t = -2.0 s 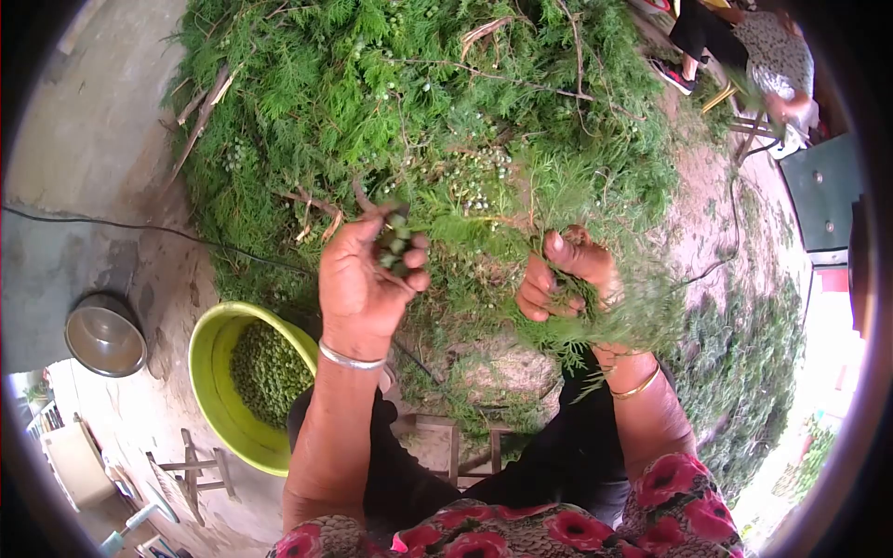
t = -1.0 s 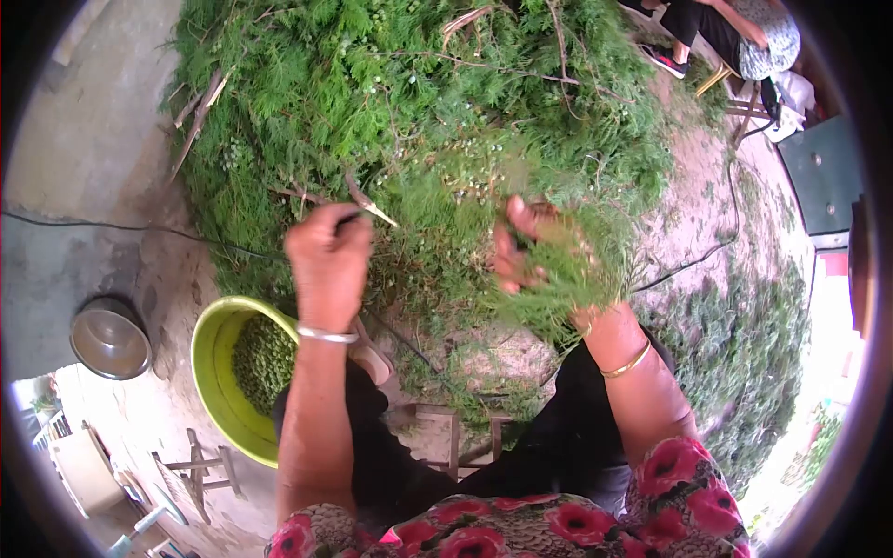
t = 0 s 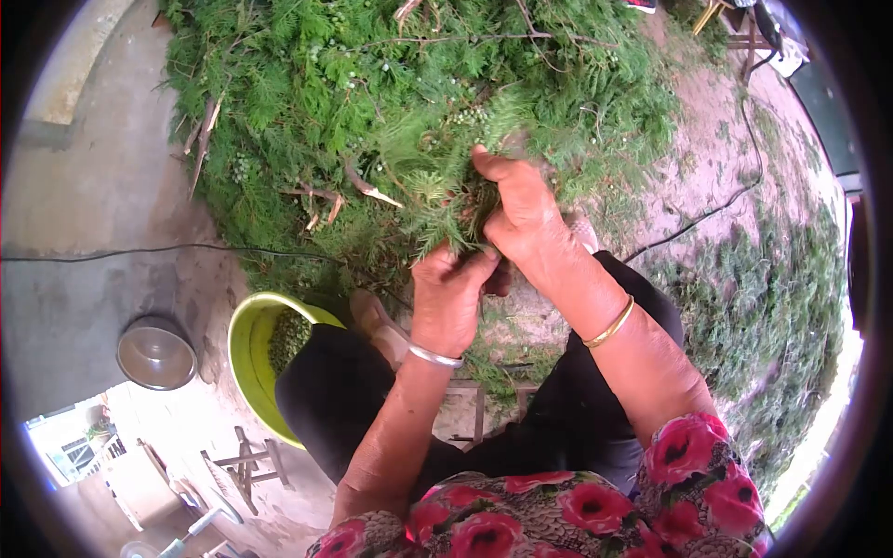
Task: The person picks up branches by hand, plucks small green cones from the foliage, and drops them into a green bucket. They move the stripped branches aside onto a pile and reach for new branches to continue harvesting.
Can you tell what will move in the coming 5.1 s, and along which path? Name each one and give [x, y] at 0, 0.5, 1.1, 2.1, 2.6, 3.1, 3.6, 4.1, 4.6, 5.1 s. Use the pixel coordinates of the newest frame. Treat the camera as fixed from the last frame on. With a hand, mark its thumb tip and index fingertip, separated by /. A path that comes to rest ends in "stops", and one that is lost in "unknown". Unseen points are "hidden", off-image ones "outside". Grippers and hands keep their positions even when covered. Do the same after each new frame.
leafy cypress branch: [449, 198] [426, 129] hidden hidden hidden hidden hidden hidden hidden hidden
thin cypress sprig: hidden hidden hidden [424, 234] [442, 227] [473, 194] hidden hidden hidden hidden
small bunch of cypress sprigs: hidden hidden hidden hidden hidden hidden hidden [427, 249] [450, 163] [468, 154]
left hand: [481, 253]/[478, 245] [490, 193]/[488, 188] [464, 241]/[445, 208] [416, 218]/[413, 217] [394, 196]/[405, 192] [489, 207]/[482, 194] [483, 272]/[471, 242] [428, 243]/[422, 238] [435, 201]/[436, 163] [410, 180]/[418, 148]
right hand: [482, 146]/[467, 151] [523, 256]/[524, 246] [502, 314]/[496, 292] [521, 280]/[510, 253] [496, 205]/[511, 200] [519, 178]/[531, 174] [522, 200]/[525, 182] [517, 190]/[517, 176] [445, 201]/[477, 194] [471, 152]/[464, 149]

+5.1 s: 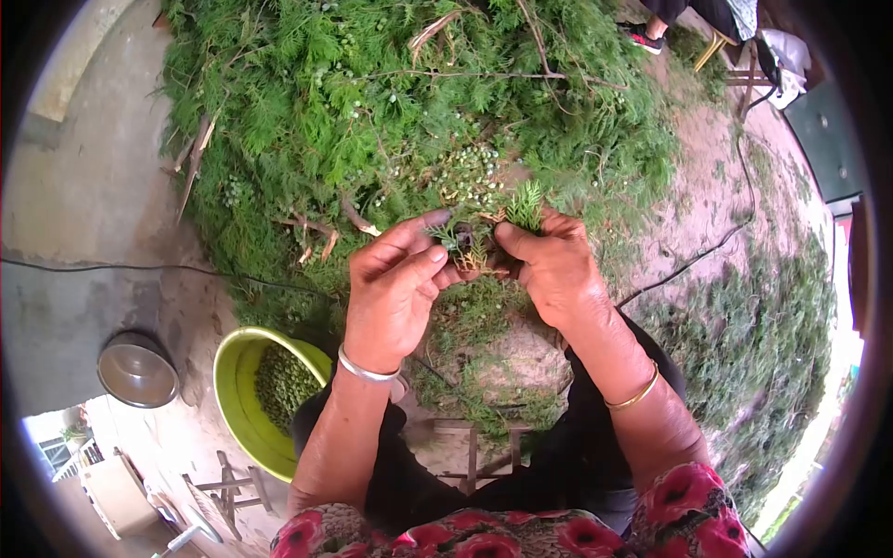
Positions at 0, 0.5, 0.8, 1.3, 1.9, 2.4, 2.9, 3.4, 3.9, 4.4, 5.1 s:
small bunch of cypress sprigs: [500, 226] [485, 239] [496, 235] [504, 246] [542, 275] [573, 256] [574, 259] [575, 258] [571, 273] [564, 281] [549, 280]
handful of green cones: hidden hidden hidden hidden [414, 267] hidden hidden hidden hidden [414, 340] hidden
left hand: [438, 252]/[446, 214] [453, 265]/[465, 227] [452, 256]/[459, 229] [478, 271]/[458, 250] [406, 261]/[419, 255] [454, 317]/[453, 316] [440, 307]/[439, 307] [462, 309]/[455, 304] [452, 310]/[449, 303] [415, 329]/[414, 327] [416, 299]/[411, 296]
right hand: [501, 222]/[495, 218] [472, 255]/[491, 258] [488, 254]/[495, 262] [485, 251]/[505, 279] [526, 240]/[518, 251] [578, 231]/[563, 234] [589, 224]/[566, 258] [591, 236]/[576, 270] [585, 240]/[570, 272] [579, 249]/[563, 283] [566, 252]/[541, 278]

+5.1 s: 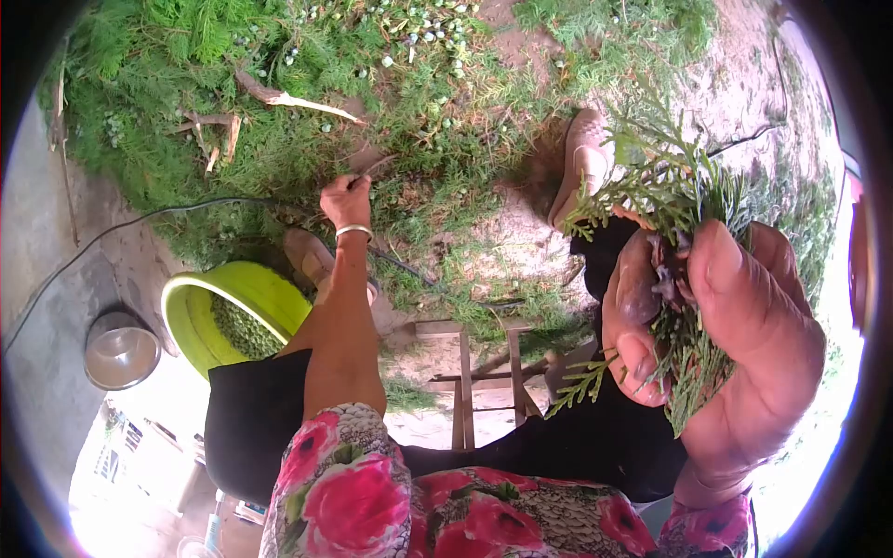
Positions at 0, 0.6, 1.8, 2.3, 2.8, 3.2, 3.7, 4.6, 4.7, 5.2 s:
small bunch of cypress sprigs: [677, 265] [652, 282] [635, 280] [644, 293] [668, 303] [567, 430] [432, 308] [578, 172] [553, 170] [779, 265]
handful of green cones: hidden hidden hidden [380, 244] [404, 226] [243, 336] [287, 449] [321, 276] [351, 314] [258, 346]
left hand: [365, 180]/[358, 175] [361, 214]/[359, 212] [397, 202]/[391, 199] [379, 223]/[374, 223] [410, 200]/[408, 200] [217, 273]/[240, 237] [215, 391]/[319, 343] [230, 141]/[285, 59] [263, 150]/[314, 72] [54, 206]/outside
right hand: [748, 202]/[646, 240] [720, 215]/[621, 271] [706, 215]/[626, 284] [729, 217]/[614, 317] [701, 246]/[623, 295] [380, 514]/[403, 387] [312, 322]/[410, 346] [460, 305]/[552, 210] [476, 248]/[543, 182] [811, 85]/[764, 54]

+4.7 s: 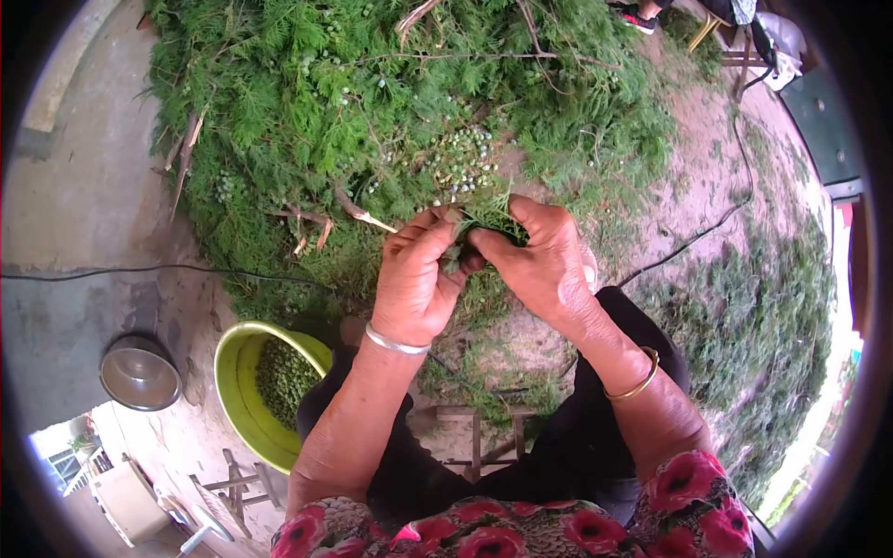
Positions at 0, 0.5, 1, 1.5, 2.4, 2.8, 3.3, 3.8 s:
small bunch of cypress sprigs: [491, 226] [548, 232] [506, 239] [557, 267] hidden hidden hidden hidden
handful of green cones: [449, 259] [438, 248] [468, 290] [337, 281] hidden hidden hidden hidden
left hand: [442, 218]/[451, 207] [400, 205]/[463, 198] [466, 249]/[491, 252] [324, 253]/[342, 256] [318, 314]/[301, 290] [486, 322]/[484, 315] [520, 374]/[515, 369] [475, 294]/[468, 291]
right hand: [478, 237]/[491, 229] [533, 192]/[530, 191] [479, 263]/[505, 253] [521, 211]/[526, 220] [733, 338]/[750, 317] [572, 285]/[580, 277] [572, 284]/[590, 250] [557, 294]/[568, 253]

